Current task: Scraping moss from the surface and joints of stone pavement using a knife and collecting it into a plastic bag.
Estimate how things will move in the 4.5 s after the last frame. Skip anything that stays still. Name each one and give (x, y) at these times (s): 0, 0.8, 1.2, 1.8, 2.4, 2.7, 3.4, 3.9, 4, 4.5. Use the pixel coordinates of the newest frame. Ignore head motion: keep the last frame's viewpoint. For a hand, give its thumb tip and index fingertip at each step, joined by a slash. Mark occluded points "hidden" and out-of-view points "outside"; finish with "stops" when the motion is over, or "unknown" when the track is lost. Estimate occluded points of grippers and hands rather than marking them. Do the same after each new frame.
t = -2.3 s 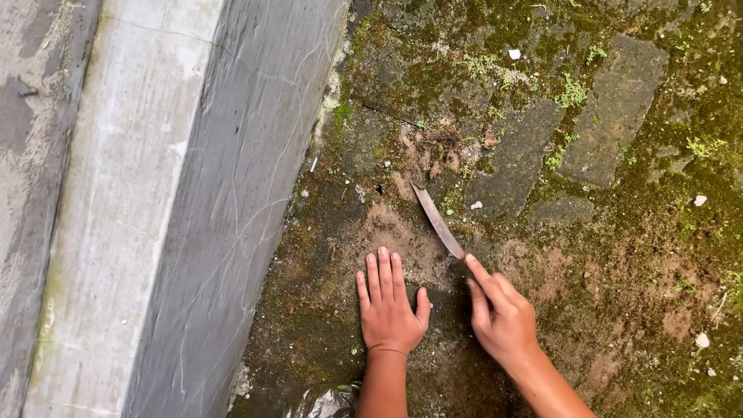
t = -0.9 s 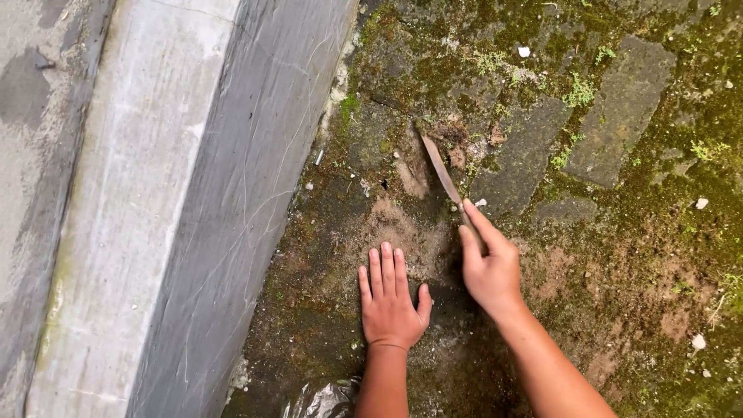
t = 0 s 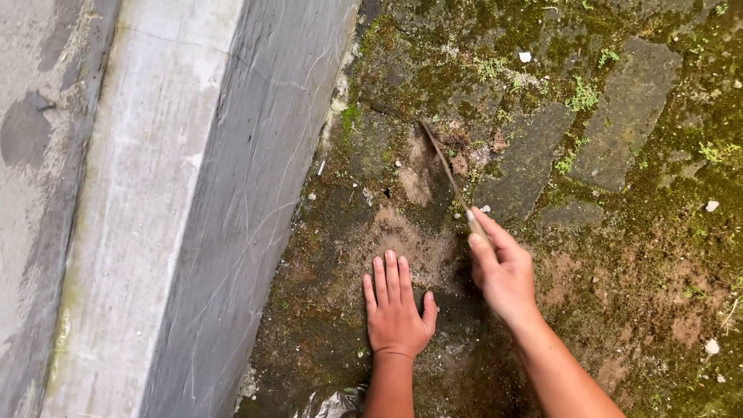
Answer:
knife with wooden handle: (456, 192) (433, 224) (446, 229) (447, 261) (453, 277) (447, 270) (462, 264) (454, 268) (453, 267) (464, 239)
right hand: (474, 241)/(476, 211) (442, 262)/(446, 230) (457, 276)/(464, 241) (468, 305)/(472, 275) (477, 315)/(475, 292) (466, 307)/(465, 282) (486, 310)/(487, 282) (476, 307)/(475, 283) (473, 304)/(472, 280) (485, 284)/(485, 257)

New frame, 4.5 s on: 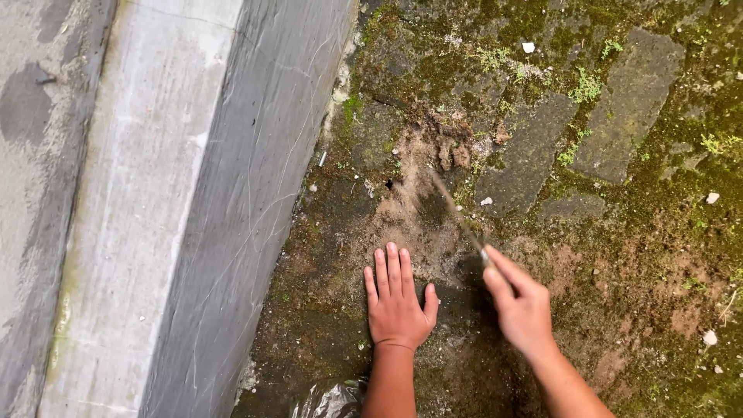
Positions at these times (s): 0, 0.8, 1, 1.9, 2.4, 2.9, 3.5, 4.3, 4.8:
knife with wooden handle: (467, 230) (430, 241) (428, 239) (462, 222) (467, 283) (460, 258) (465, 263) (477, 258) (465, 265)
right hand: (488, 275)/(487, 248) (448, 281)/(448, 256) (441, 278)/(444, 249) (471, 267)/(479, 238) (489, 322)/(490, 297) (478, 294)/(481, 267) (487, 306)/(487, 282) (491, 305)/(496, 278) (488, 304)/(490, 279)

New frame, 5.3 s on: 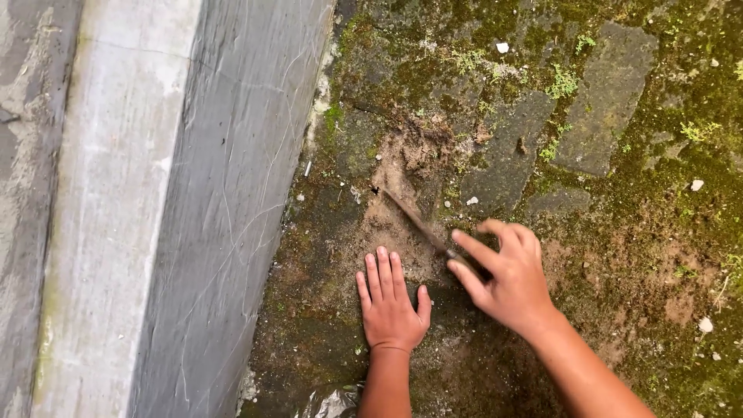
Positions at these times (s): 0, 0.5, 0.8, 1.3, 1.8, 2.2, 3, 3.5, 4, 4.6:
knife with wooden handle: (434, 240) (431, 255) (431, 255) (431, 255) (431, 255) (431, 255) (431, 255) (431, 255) (432, 255) (510, 254)
clear plastic bag: (327, 404) (327, 404) (327, 404) (327, 404) (327, 404) (327, 404) outside outside outside outside
clump of scraped moss: (428, 139) (428, 141) (459, 212) (550, 354) (561, 381) outside hidden hidden hidden hidden
left hand: (423, 288)/(392, 254) (424, 287)/(393, 252) (424, 288)/(396, 254) (391, 284)/(378, 257) outside outside outside outside outside outside
right hand: (452, 262)/(454, 231) (419, 179)/(406, 154) (467, 224)/(459, 208) (564, 366)/(551, 334) (572, 392)/(559, 358) outside outside outside (467, 323)/(469, 293) (534, 334)/(522, 316)

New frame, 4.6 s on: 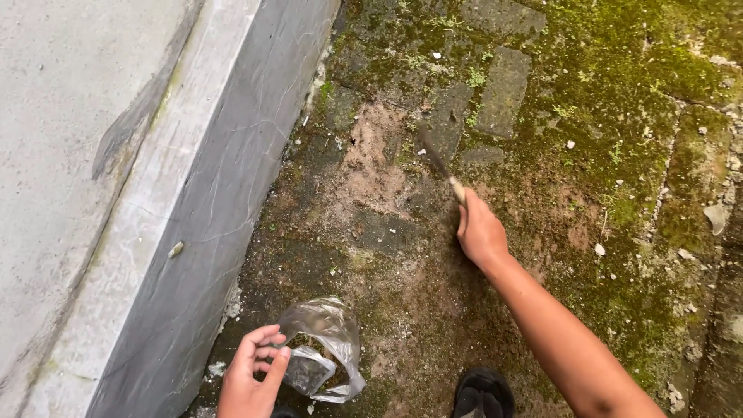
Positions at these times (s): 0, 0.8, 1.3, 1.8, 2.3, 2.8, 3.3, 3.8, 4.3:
knife with wooden handle: (447, 174) (485, 218) (484, 255) (488, 265) (485, 282) (506, 266) (492, 270) (469, 284) (463, 276)
left hand: (285, 351)/(278, 329) (276, 356)/(268, 335) (300, 353)/(302, 341) (407, 275)/(403, 275) (447, 277)/(427, 244) (448, 243)/(432, 223) (426, 241)/(411, 215) (429, 262)/(410, 236) (427, 267)/(409, 239)
right hand: (461, 209)/(454, 205) (503, 250)/(500, 236) (498, 290)/(494, 286) (497, 305)/(498, 281) (497, 319)/(496, 295) (512, 299)/(516, 278) (503, 300)/(502, 282) (484, 312)/(479, 296) (476, 296)/(471, 281)

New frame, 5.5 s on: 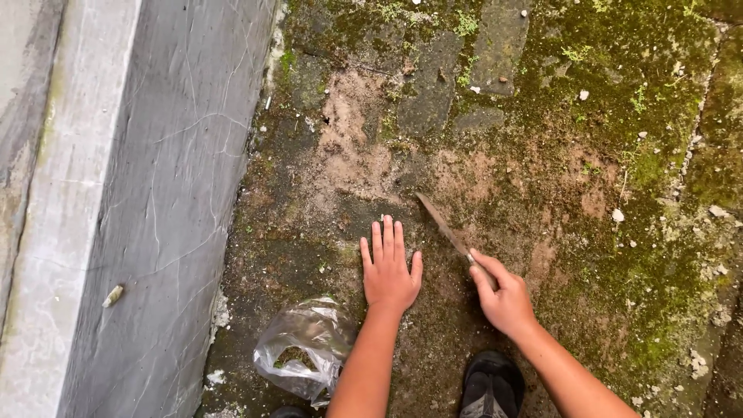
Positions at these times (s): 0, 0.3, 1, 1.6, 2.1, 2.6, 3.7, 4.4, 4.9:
knife with wooden handle: (460, 245) (458, 237) (481, 264) (470, 279) (470, 267) (463, 268) (472, 258) (491, 282) (494, 279)
right hand: (473, 274)/(469, 257) (468, 264)/(464, 247) (494, 297)/(492, 274) (482, 307)/(480, 284) (480, 294)/(477, 274) (474, 295)/(473, 273) (483, 291)/(480, 268) (502, 314)/(501, 292) (505, 311)/(504, 287)

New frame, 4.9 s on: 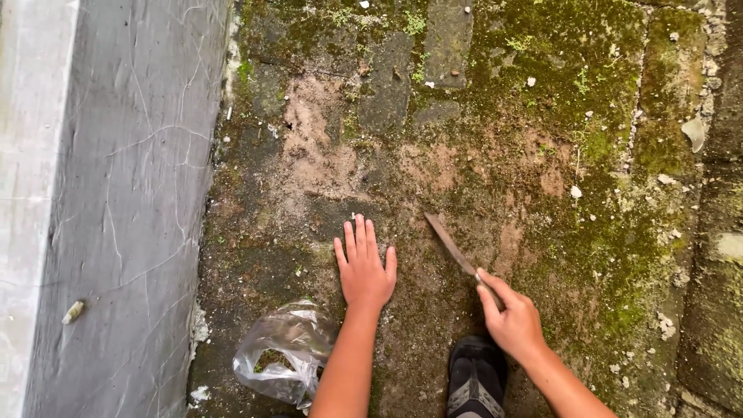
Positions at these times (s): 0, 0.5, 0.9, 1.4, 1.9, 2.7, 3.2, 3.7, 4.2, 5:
knife with wooden handle: (466, 265) (459, 269) (467, 255) (488, 258) (485, 253) (490, 245) (481, 247) (489, 252) (483, 256) (482, 256)
left hand: (393, 247)/(366, 221) (393, 247)/(367, 220) (392, 246)/(366, 220) (392, 247)/(367, 220) (392, 247)/(367, 220) (401, 255)/(383, 224) stops
right hand: (479, 294)/(476, 271) (472, 296)/(469, 273) (478, 288)/(475, 267) (497, 292)/(497, 271) (494, 283)/(494, 264) (491, 268)/(483, 271) (480, 267)/(474, 277) (489, 277)/(482, 290) (485, 280)/(477, 294) (483, 280)/(476, 289)

